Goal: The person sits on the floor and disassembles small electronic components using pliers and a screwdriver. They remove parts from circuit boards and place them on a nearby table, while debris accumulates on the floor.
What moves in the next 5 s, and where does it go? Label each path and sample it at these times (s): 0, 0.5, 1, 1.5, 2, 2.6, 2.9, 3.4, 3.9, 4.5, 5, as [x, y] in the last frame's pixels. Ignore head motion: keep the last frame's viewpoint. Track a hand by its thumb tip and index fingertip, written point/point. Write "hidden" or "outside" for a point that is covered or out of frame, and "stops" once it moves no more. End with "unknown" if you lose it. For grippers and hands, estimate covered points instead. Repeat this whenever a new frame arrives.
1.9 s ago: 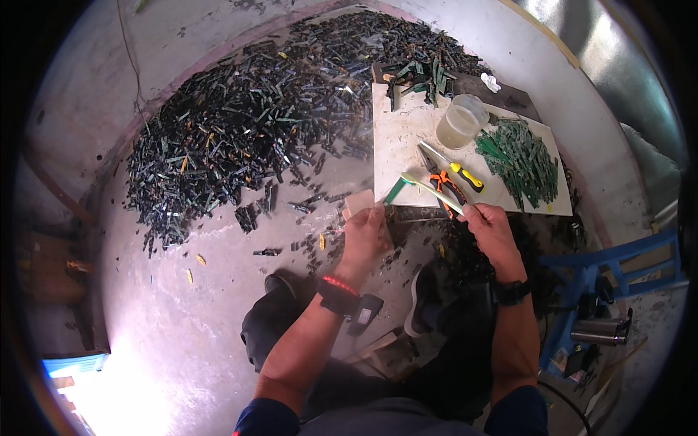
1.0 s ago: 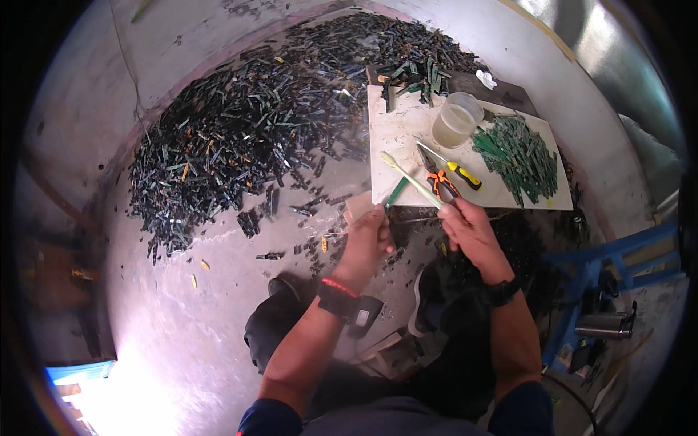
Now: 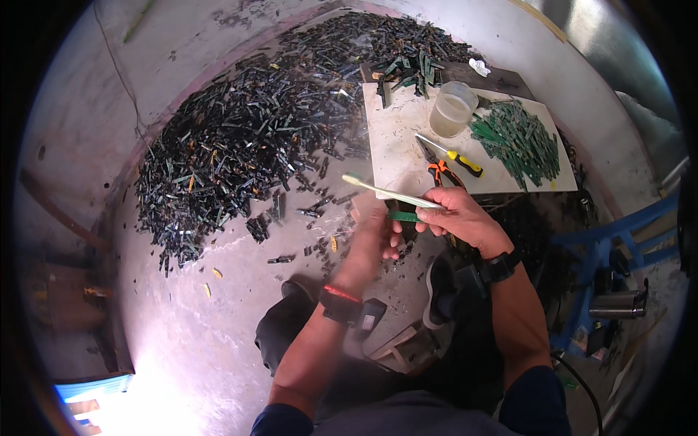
pale green toothbrush: [395, 195] [430, 147] [423, 198] [412, 205] [423, 198] [427, 196] [426, 197] [422, 195] [428, 181] [432, 192] [421, 200]
green circuit board strip: [404, 216] [382, 193] [376, 189] [381, 189] [387, 189] [388, 193] [387, 194] [386, 190] [393, 185] stops
left hand: [376, 204]/[396, 230] [356, 198]/[372, 215] [356, 196]/[372, 210] [359, 197]/[374, 212] [370, 200]/[385, 216] [365, 200]/[387, 216] [365, 200]/[385, 215] [373, 199]/[385, 212] [379, 204]/[388, 216] stops
right hand: [421, 214]/[418, 214] [443, 181]/[442, 184] [447, 212]/[449, 226] [441, 219]/[445, 229] [447, 213]/[449, 227] [451, 213]/[454, 226] [450, 215]/[453, 228] [452, 212]/[453, 227] [448, 201]/[456, 214] [458, 199]/[458, 213] [458, 195]/[456, 208]

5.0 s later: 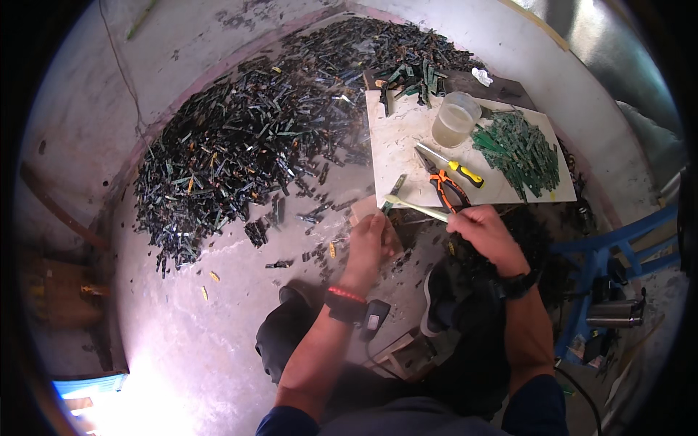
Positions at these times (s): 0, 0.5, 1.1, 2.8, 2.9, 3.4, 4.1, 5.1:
pale green toothbrush: [421, 209] [478, 127] [473, 116] stops
green circuit board strip: [394, 193] [401, 194] [412, 203] hidden hidden hidden hidden hidden
black plastic-cased circuit strip: [279, 265] [279, 265] [279, 265] [279, 265] [279, 265] [279, 265] [281, 268] [359, 270]
left hand: [381, 214]/[390, 227] [386, 216]/[394, 229] [392, 224]/[399, 239] [349, 287]/[343, 288] [344, 279]/[341, 280] [308, 287]/[302, 285] [291, 264]/[298, 278] [364, 273]/[368, 285]
right hand: [458, 205]/[456, 217] [496, 148]/[491, 141] [455, 171]/[451, 177] [511, 248]/[499, 245] [469, 295]/[460, 295] [421, 348]/[421, 346] [419, 343]/[419, 344] [413, 296]/[411, 298]

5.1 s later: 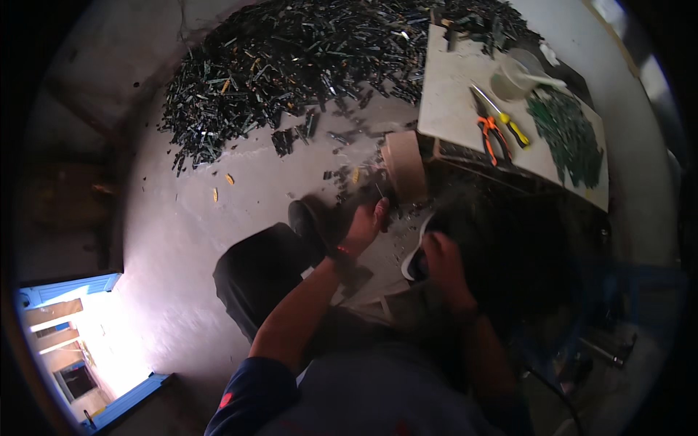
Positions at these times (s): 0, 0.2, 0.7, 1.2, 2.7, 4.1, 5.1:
black plastic-cased circuit strip: [381, 196] [422, 251] [420, 276] [407, 274] [399, 267] stops
left hand: [384, 202]/[384, 217] [420, 265]/[413, 278] [391, 269]/[407, 297] [388, 267]/[395, 276] [373, 253]/[391, 274] [380, 258]/[397, 275] [386, 261]/[403, 272]
right hand: [428, 242]/[425, 244] [435, 223]/[427, 231] [439, 243]/[435, 242] [430, 247]/[425, 245] [426, 254]/[418, 248] [414, 259]/[409, 253] [411, 251]/[399, 252]

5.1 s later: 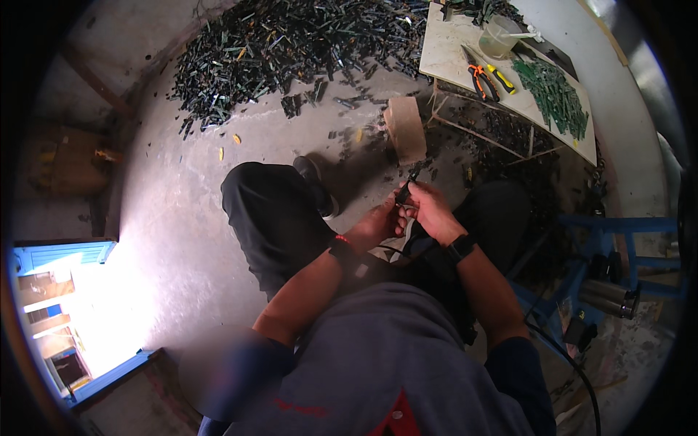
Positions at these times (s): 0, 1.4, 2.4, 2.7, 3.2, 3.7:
black plastic-cased circuit strip: [406, 191] [403, 185] [400, 196] [398, 190] [399, 185] [374, 185]
orange and black pliers: [477, 71] [477, 71] [477, 71] [477, 71] [477, 73] [464, 121]
left hand: [389, 195]/[406, 207] [386, 191]/[407, 205] [386, 192]/[404, 202] [389, 193]/[401, 212] [385, 188]/[392, 213] [365, 180]/[373, 208]
right hand: [413, 184]/[402, 187] [406, 189]/[397, 191] [412, 181]/[404, 187] [403, 186]/[397, 198] [475, 89]/[495, 81] [478, 134]/[458, 140]

